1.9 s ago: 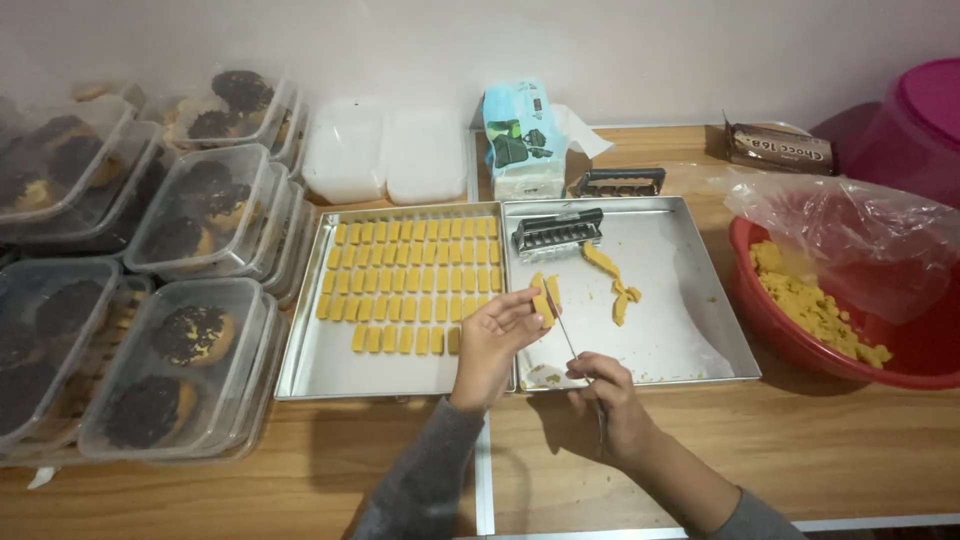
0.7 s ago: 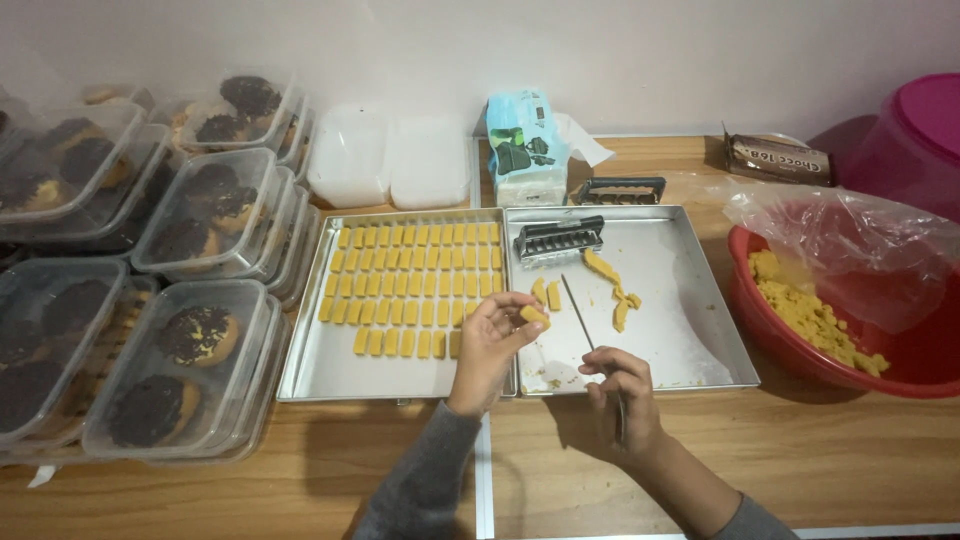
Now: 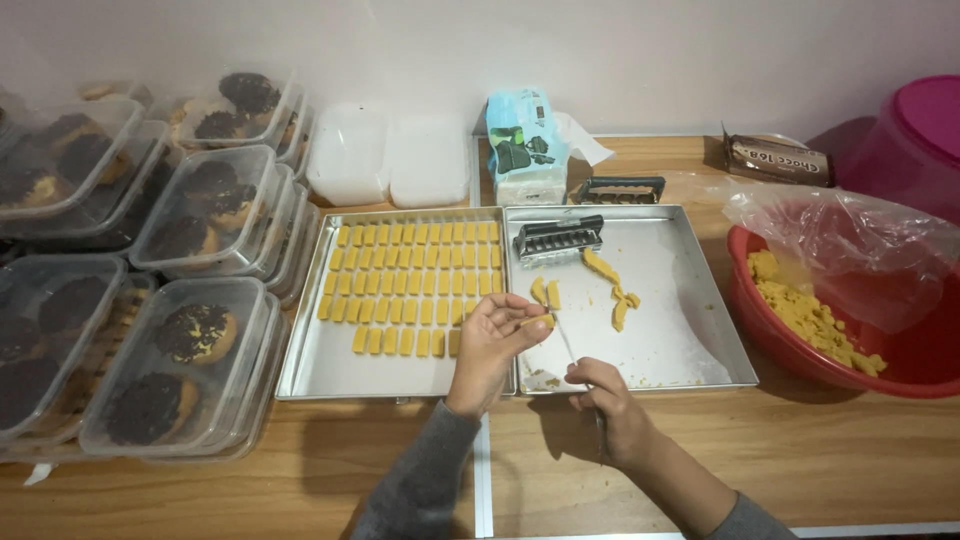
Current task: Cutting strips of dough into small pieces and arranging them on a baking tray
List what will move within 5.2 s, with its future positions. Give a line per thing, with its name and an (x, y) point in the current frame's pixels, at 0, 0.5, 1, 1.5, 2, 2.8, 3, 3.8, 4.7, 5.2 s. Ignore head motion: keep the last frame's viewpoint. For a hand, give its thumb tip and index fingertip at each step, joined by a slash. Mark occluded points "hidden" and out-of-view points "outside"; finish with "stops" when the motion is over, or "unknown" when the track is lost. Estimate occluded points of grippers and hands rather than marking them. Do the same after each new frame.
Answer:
metal spoon: (581, 372) (578, 366) (585, 357) (577, 366) (567, 372) (554, 380) (557, 378) (555, 378) (575, 364) (598, 347)
small rectangular dough piece: (545, 321) (541, 326) (537, 317) (533, 319) (536, 319) (525, 318) (523, 314) (518, 310) (519, 311) hidden
left hand: (546, 328)/(526, 306) (547, 332)/(541, 309) (537, 322)/(537, 304) (524, 313)/(531, 302) (527, 312)/(533, 302) (513, 304)/(525, 297) (505, 302)/(520, 295) (504, 303)/(515, 291) (491, 299)/(515, 293) (483, 304)/(476, 295)
right hand: (572, 414)/(579, 403) (579, 408)/(579, 402) (587, 395)/(592, 396) (582, 405)/(581, 402) (561, 406)/(573, 410) (538, 417)/(553, 412) (542, 417)/(558, 413) (543, 421)/(564, 421) (565, 403)/(583, 411) (593, 386)/(607, 386)

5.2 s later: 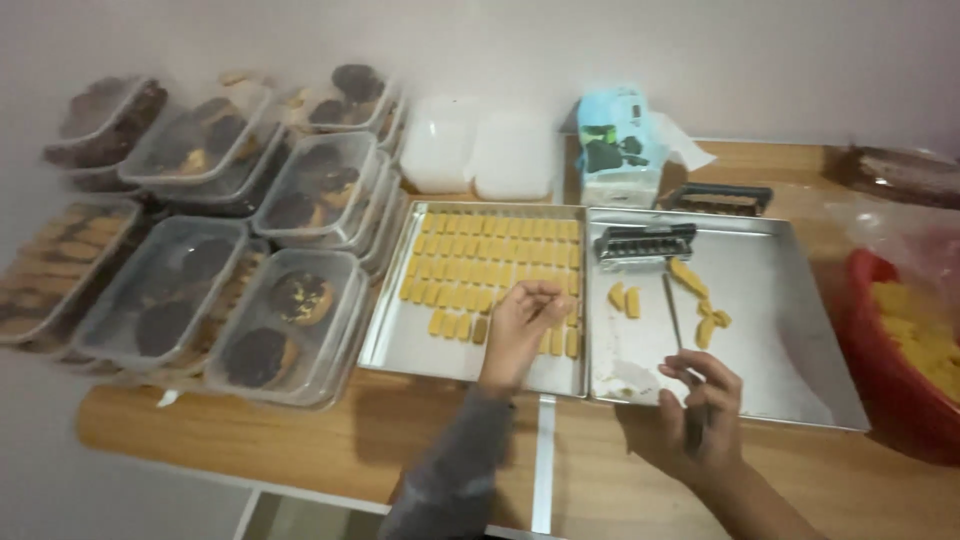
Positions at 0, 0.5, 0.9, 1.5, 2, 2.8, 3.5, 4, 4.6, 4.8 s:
metal spoon: (682, 360) (681, 357) (680, 358) (675, 354) (679, 354) (690, 351) (669, 372) stops
left hand: (562, 301)/(555, 292) (442, 295)/(433, 284) (421, 302)/(423, 292) (418, 307)/(418, 300) (399, 314)/(419, 305) (408, 312)/(421, 305) (575, 342)/(573, 334) (624, 405)/(613, 399) (618, 398)/(614, 399) (617, 399)/(613, 401)
right hand: (672, 399)/(688, 402) (672, 393)/(689, 394) (673, 390)/(687, 392) (671, 386)/(684, 388) (673, 385)/(688, 387) (689, 376)/(693, 388) (643, 405)/(649, 377) (635, 396)/(642, 374) (642, 390)/(643, 375) (644, 393)/(647, 379)

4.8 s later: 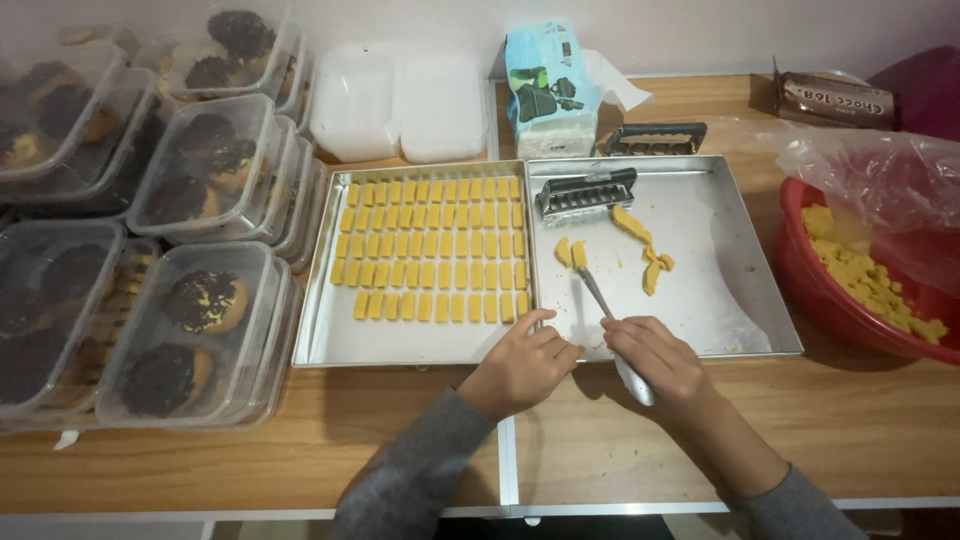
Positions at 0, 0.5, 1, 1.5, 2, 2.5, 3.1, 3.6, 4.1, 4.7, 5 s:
metal spoon: (615, 330) (605, 319) (604, 307) (660, 297) (671, 289) (678, 288) (605, 316) (591, 324) (628, 290) (639, 301) (640, 301)
small rectangular dough piece: (579, 255) (578, 254) (571, 232) (572, 238) (572, 243) (572, 248) (560, 267) (560, 263) (555, 264) (560, 280) (561, 278)
left hand: (572, 359)/(568, 361) (573, 361)/(564, 365) (579, 372)/(568, 359) (571, 246)/(569, 236) (573, 235)/(572, 212) (573, 252)/(580, 225) (557, 270)/(556, 258) (553, 270)/(553, 248) (555, 271)/(547, 247) (565, 282)/(547, 255) (564, 281)/(547, 255)
right hand: (597, 352)/(599, 338) (590, 341)/(586, 323) (592, 358)/(588, 314) (660, 309)/(647, 293) (674, 305)/(661, 287) (689, 312)/(669, 295) (567, 402)/(606, 346) (556, 398)/(591, 359) (644, 306)/(639, 305) (658, 315)/(654, 313) (655, 318)/(655, 318)

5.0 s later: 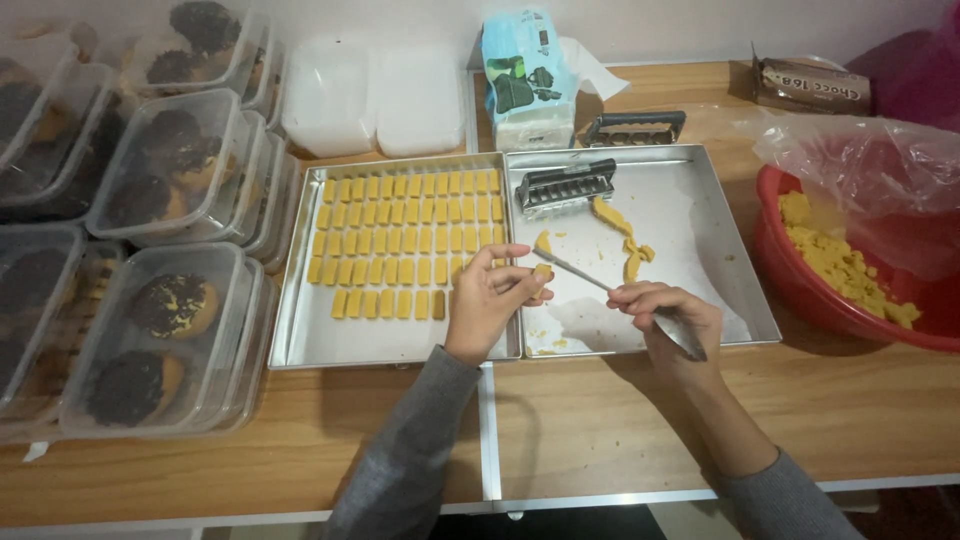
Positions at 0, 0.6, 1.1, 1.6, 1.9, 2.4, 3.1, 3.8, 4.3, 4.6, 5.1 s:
metal spoon: (619, 297) (586, 308) (578, 313) (564, 320) (563, 320) (563, 326) (561, 329) (575, 312) (589, 307) (596, 310) (603, 312)
left hand: (543, 278)/(526, 252) (541, 275)/(537, 242) (539, 272)/(534, 239) (527, 268)/(520, 238) (528, 267)/(523, 239) (514, 262)/(522, 240) (507, 260)/(516, 247) (505, 253)/(520, 246) (533, 269)/(516, 244) stops
right hand: (635, 314)/(635, 315) (578, 348)/(595, 348) (566, 353)/(585, 351) (546, 367)/(567, 360) (544, 370)/(565, 364) (547, 373)/(566, 369) (550, 375)/(568, 370) (573, 352)/(583, 353) (601, 341)/(591, 330) (612, 340)/(598, 332) (611, 334)/(599, 328)

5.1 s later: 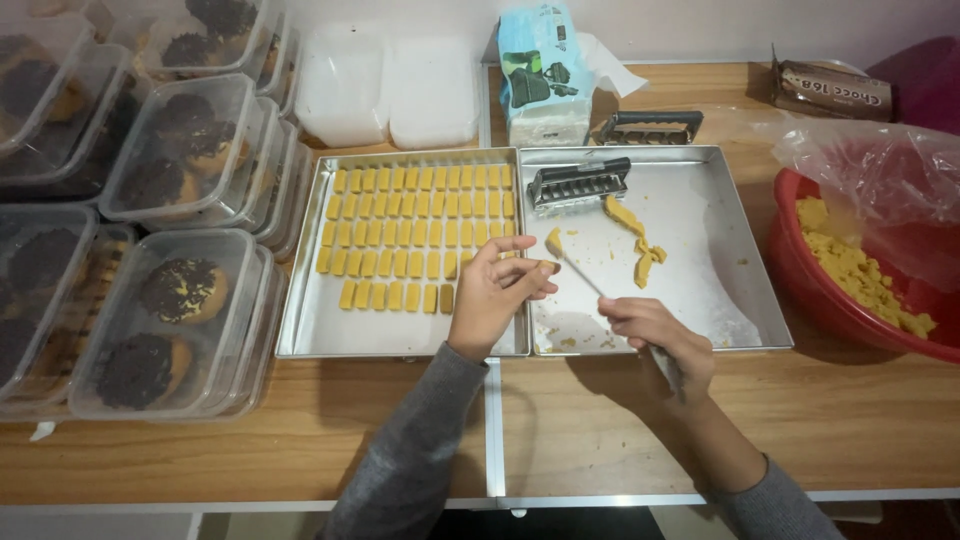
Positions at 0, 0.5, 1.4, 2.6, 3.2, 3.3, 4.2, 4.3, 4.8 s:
metal spoon: (615, 310) (593, 309) (556, 323) (541, 311) (540, 310) (542, 310) (595, 283) (614, 277) (698, 287)
small rectangular dough piece: (546, 268) (543, 262) hidden (326, 295) (326, 296) (326, 296) (334, 298) stops
left hand: (549, 270)/(533, 242) (532, 259)/(531, 239) (436, 265)/(429, 249) (304, 294)/(327, 280) (331, 290)/(325, 284) (332, 290)/(325, 283) (304, 292)/(322, 283) (305, 295)/(322, 285) (309, 255)/(313, 240)
right hand: (623, 333)/(611, 326) (583, 353)/(600, 350) (603, 344)/(606, 344) (599, 336)/(608, 333) (602, 336)/(610, 332) (603, 335)/(611, 331) (651, 301)/(636, 297) (650, 289)/(635, 287) (693, 324)/(685, 289)

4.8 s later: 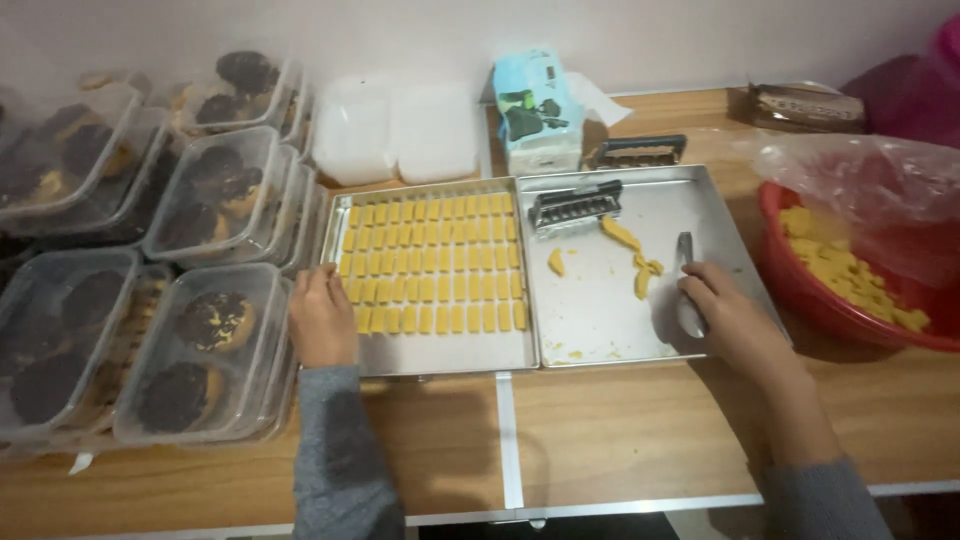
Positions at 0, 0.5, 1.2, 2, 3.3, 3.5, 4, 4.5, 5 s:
bunch of dough scraps: (645, 273) (645, 273) (645, 273) (645, 273) (643, 261) (641, 255) (649, 248) (649, 249) (628, 242)
left hand: (330, 280)/(333, 267) (339, 270)/(342, 258) (365, 237)/(370, 214) (348, 166)/(359, 148) (586, 362)/(580, 328) (600, 386)/(583, 365) (583, 367)/(578, 367) stops
right hand: (695, 326)/(684, 293) (692, 337)/(677, 295) (665, 316)/(651, 288) (420, 497)/(424, 483) (642, 289)/(637, 255) (650, 269)/(642, 255) (663, 247)/(643, 234) (648, 250)/(640, 240) (630, 254)/(618, 231)

